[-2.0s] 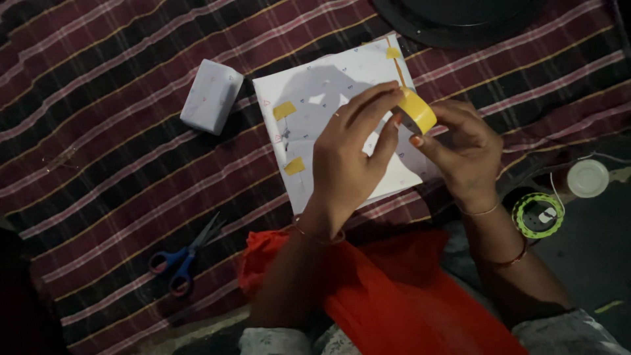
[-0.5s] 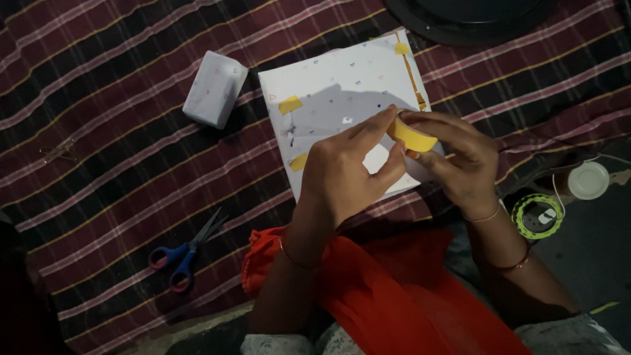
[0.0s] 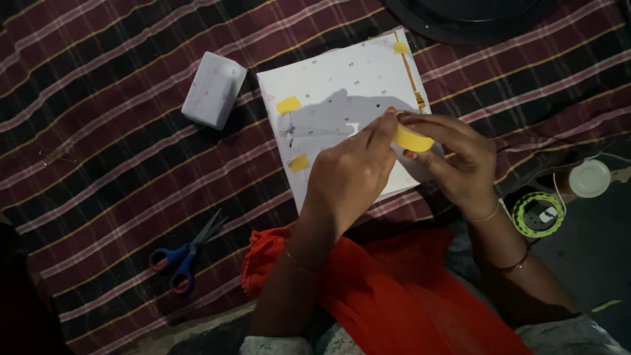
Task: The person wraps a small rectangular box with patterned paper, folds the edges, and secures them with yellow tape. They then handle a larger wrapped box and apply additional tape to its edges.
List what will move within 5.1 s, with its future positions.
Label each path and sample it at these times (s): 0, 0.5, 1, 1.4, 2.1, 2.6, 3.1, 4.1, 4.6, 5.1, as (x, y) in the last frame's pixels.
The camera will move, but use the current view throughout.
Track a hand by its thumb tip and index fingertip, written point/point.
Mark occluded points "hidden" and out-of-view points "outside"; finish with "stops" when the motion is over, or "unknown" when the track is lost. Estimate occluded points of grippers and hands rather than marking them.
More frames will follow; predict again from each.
yellow tape roll: (412, 133) (411, 132) (408, 132) (407, 131) (401, 138) (402, 134) (403, 128) (413, 105) stops
left hand: (394, 144)/(393, 106) (394, 150)/(389, 112) (393, 149)/(389, 112) (393, 150)/(386, 116) (382, 149)/(382, 120) (387, 150)/(384, 118) (387, 147)/(383, 112) (400, 119)/(390, 88) stops
right hand: (412, 151)/(412, 123) (412, 151)/(408, 125) (411, 153)/(406, 127) (411, 150)/(405, 127) (415, 156)/(400, 135) (408, 156)/(401, 137) (407, 152)/(402, 133) (407, 131)/(413, 101) stops

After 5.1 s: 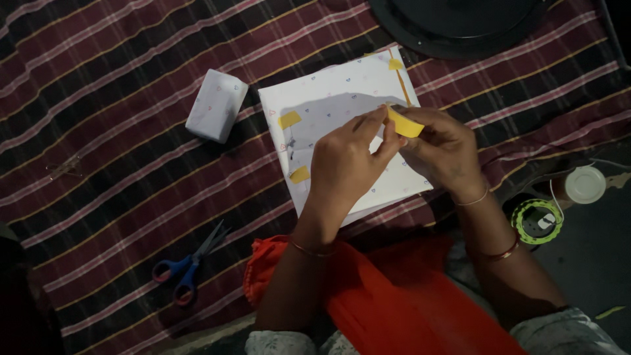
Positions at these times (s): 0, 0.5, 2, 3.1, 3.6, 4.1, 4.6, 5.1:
left hand: (398, 129)/(384, 108) (396, 131)/(382, 110) (388, 131)/(379, 110) (385, 128)/(380, 109) (389, 131)/(384, 123) (390, 134)/(380, 125) (386, 128)/(379, 117) (385, 126)/(386, 117)
right hand: (404, 141)/(404, 116) (402, 143)/(402, 119) (396, 146)/(396, 121) (396, 146)/(395, 123) (397, 142)/(405, 119) (398, 141)/(398, 123) (396, 144)/(401, 124) (392, 147)/(400, 126)

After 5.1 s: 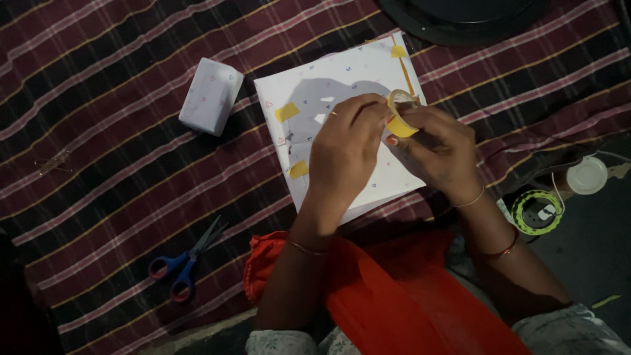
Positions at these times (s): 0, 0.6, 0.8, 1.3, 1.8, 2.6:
left hand: (385, 118)/(386, 108) (374, 111)/(378, 109) (388, 126)/(382, 113) (384, 120)/(382, 110) (377, 121)/(376, 114) (372, 121)/(369, 115)
right hand: (392, 139)/(400, 117) (393, 142)/(396, 121) (393, 142)/(397, 122) (393, 143)/(397, 121) (395, 145)/(394, 121) (390, 150)/(390, 133)

